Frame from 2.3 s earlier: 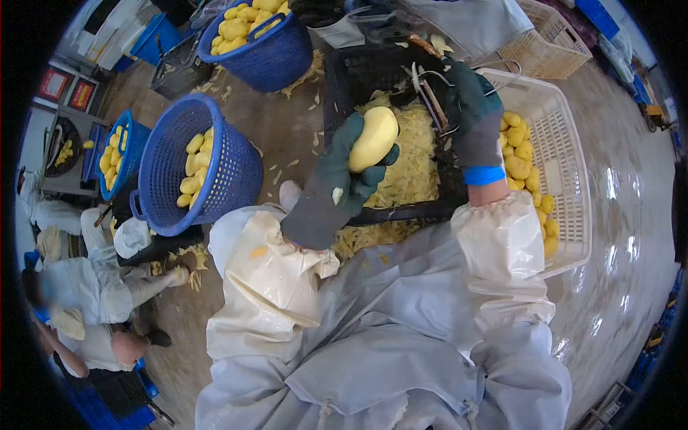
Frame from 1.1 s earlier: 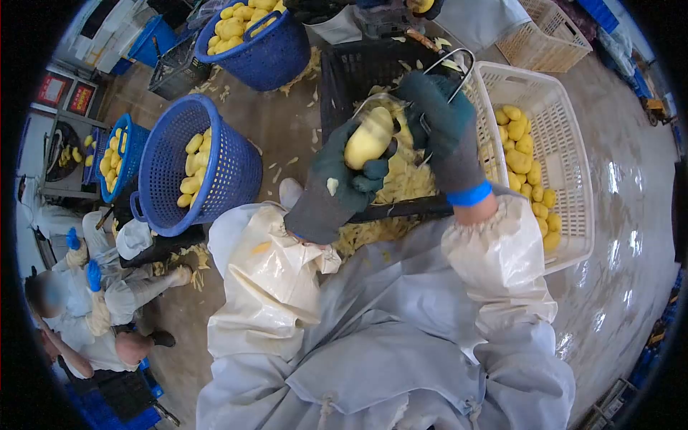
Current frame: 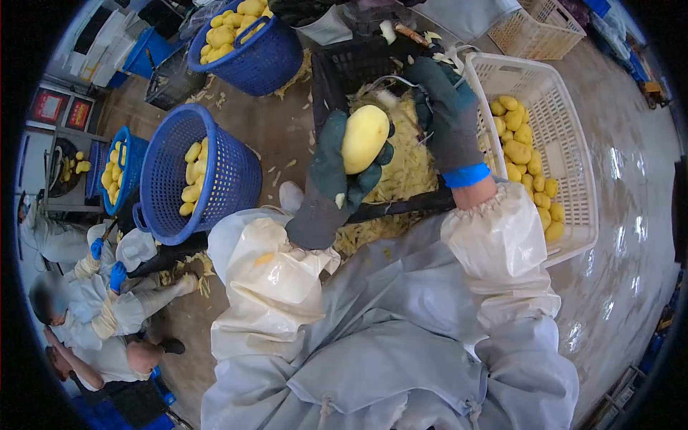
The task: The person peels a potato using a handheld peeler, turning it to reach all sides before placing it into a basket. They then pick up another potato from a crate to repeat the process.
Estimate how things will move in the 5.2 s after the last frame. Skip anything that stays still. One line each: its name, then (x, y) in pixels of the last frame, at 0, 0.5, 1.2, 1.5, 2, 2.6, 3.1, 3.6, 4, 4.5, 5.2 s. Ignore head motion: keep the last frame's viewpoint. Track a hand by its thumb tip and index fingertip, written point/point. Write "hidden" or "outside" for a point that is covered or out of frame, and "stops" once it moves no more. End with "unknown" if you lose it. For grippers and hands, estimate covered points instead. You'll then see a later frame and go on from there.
metal Y-shaped peeler: (419, 94) (398, 112) (399, 99) (399, 107) (430, 92) (416, 97) (397, 114) (411, 101) (437, 91) (430, 93) (442, 97)
left hand: (337, 114)/(379, 129) (332, 113)/(371, 126) (330, 119)/(357, 122) (332, 117)/(368, 124) (336, 120)/(362, 121) (339, 133)/(357, 120) (330, 118)/(369, 128) (336, 142)/(341, 127) (359, 125)/(367, 103) (367, 114)/(375, 96) (379, 104)/(389, 90)
right hand: (423, 71)/(416, 76) (411, 81)/(403, 82) (403, 85)/(402, 90) (413, 82)/(405, 82) (428, 64)/(423, 69) (418, 79)/(409, 88) (397, 93)/(387, 96) (422, 95)/(415, 75) (420, 99)/(427, 64) (429, 105)/(427, 62) (426, 98)/(424, 63)

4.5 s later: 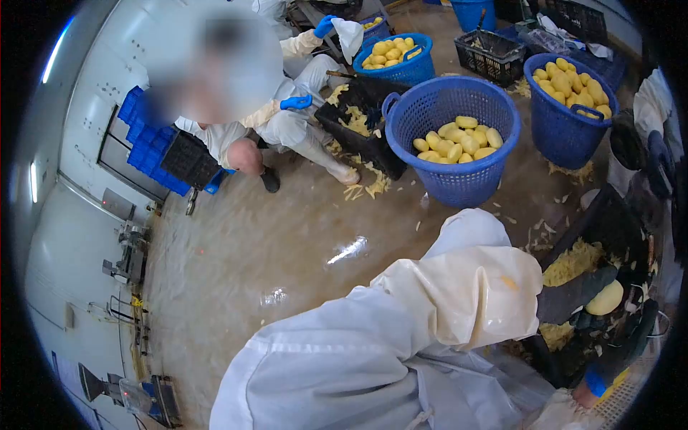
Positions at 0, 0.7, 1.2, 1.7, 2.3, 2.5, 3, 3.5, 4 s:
pale yellow potato: (604, 298) (606, 301) (618, 269) (619, 285) (612, 282) (612, 308) (612, 307) (612, 302) (613, 301)
metal Y-shaped peeler: (636, 318) (634, 325) (626, 318) (623, 300) (639, 321) (631, 315) (641, 327) (636, 321) (633, 317)
left hand: (620, 294)/(625, 285) (625, 295)/(629, 290) (617, 286)/(621, 256) (611, 304)/(628, 260) (609, 302)/(621, 285) (604, 321)/(618, 307) (608, 316)/(618, 305) (613, 306)/(619, 303) (613, 297)/(616, 304)
right hand: (630, 324)/(651, 302) (631, 316)/(649, 297) (631, 321)/(640, 302) (612, 312)/(618, 292) (641, 323)/(657, 305) (629, 318)/(647, 298) (640, 321)/(657, 306) (630, 321)/(649, 302) (631, 320)/(649, 302)

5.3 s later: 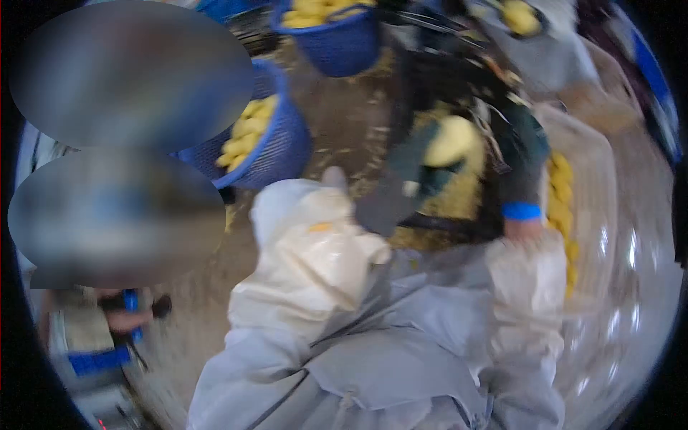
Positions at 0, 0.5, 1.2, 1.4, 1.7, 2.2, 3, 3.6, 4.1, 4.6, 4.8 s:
pale yellow potato: (451, 142) (463, 147) (449, 149) (450, 150) (461, 150) (455, 150) (451, 153) (442, 153) (450, 150) (447, 148) (444, 151)
metal Y-shaped peeler: (505, 129) (517, 136) (515, 129) (500, 134) (502, 134) (520, 133) (506, 134) (497, 136) (520, 135) (499, 141) (510, 134)
left hand: (421, 129)/(441, 134) (456, 159)/(461, 139) (438, 130)/(464, 147) (440, 133)/(461, 139) (453, 127)/(457, 139) (444, 119)/(472, 143) (440, 124)/(460, 135) (424, 116)/(460, 142) (440, 125)/(465, 136) (434, 123)/(456, 139) (437, 129)/(464, 147)
right hand: (509, 131)/(509, 111) (528, 118)/(513, 121) (528, 118)/(516, 120) (519, 116)/(504, 122) (519, 114)/(507, 122) (532, 114)/(522, 118) (521, 122)/(507, 124) (514, 120)/(504, 127) (533, 121)/(520, 120) (513, 124)/(501, 123) (517, 120)/(509, 118)

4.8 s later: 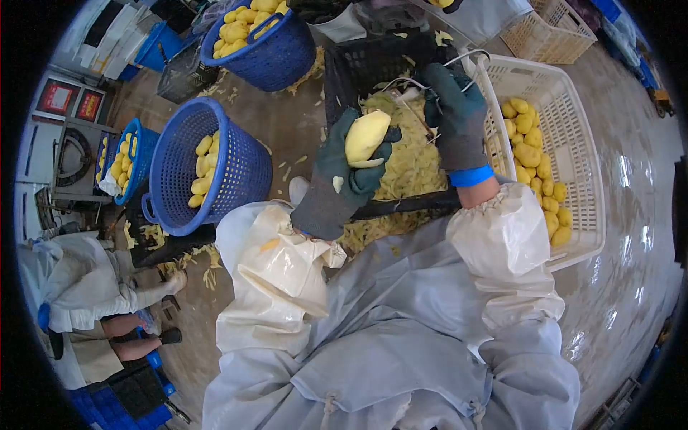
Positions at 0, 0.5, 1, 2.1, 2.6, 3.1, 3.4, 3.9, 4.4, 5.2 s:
pale yellow potato: (367, 137) (377, 127) (378, 135) (373, 134) (373, 127) (370, 136) (376, 140) (310, 115) hidden hidden
metal Y-shaped peeler: (430, 95) (438, 91) (429, 93) (406, 110) (443, 90) (429, 102) (428, 92) (433, 101) (495, 90) hidden
left hand: (351, 116)/(387, 125) (366, 114)/(378, 111) (399, 151)/(381, 114) (376, 136)/(376, 120) (351, 120)/(372, 112) (349, 121)/(372, 123) (360, 120)/(396, 134) (285, 108)/(322, 102) (264, 98)/(286, 96) (393, 147)/(401, 150)
right hand: (431, 77)/(425, 79) (449, 67)/(441, 76) (433, 75)/(424, 77) (408, 88)/(402, 90) (452, 67)/(442, 69) (419, 76)/(418, 90) (435, 69)/(430, 79) (437, 68)/(433, 65) (494, 60)/(480, 59) (528, 178)/(533, 166)

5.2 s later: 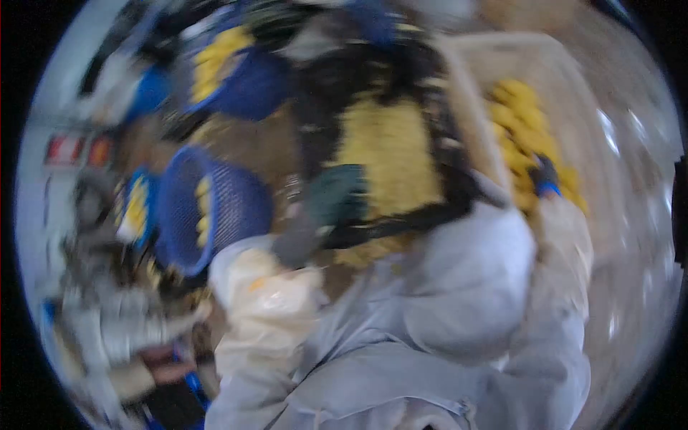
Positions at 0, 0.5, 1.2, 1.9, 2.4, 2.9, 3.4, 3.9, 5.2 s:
metal Y-shaped peeler: hidden hidden hidden (283, 162) (346, 117) (364, 105) (334, 126) (362, 113) (344, 120)
plump yellow potato: hidden hidden hidden (268, 161) (270, 178) (291, 187) (298, 180) (305, 186) (297, 183)
left hand: (348, 176)/(360, 175) (352, 176)/(363, 172) (339, 177)/(351, 175) (254, 158)/(285, 137) (248, 172)/(284, 163) (286, 209)/(320, 184) (320, 211)/(305, 157) (319, 214)/(295, 161) (312, 218)/(305, 165)
right hand: (529, 167)/(532, 152) (516, 165)/(521, 154) (531, 164)/(536, 154) (274, 176)/(263, 129) (390, 40)/(335, 94) (349, 84)/(347, 84) (319, 91)/(320, 102) (350, 84)/(350, 93) (344, 96)/(338, 95)

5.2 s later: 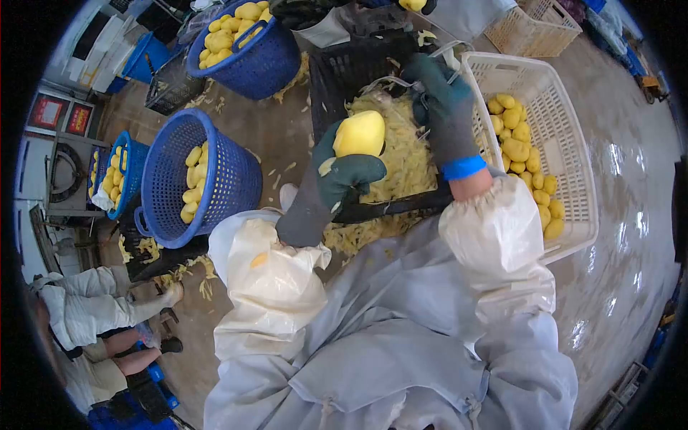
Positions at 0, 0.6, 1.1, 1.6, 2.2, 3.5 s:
metal Y-shaped peeler: (414, 91) (432, 86) (413, 93) (387, 114) (410, 94) (424, 89)
left hand: (377, 168)/(365, 124) (330, 109)/(375, 117) (330, 116)/(373, 123) (324, 113)/(356, 119) (324, 114)/(361, 118) (327, 118)/(364, 122)
right hand: (422, 72)/(412, 71) (436, 59)/(423, 63) (421, 67)/(414, 68) (393, 81)/(387, 87) (429, 65)/(416, 76) (430, 64)/(421, 73)

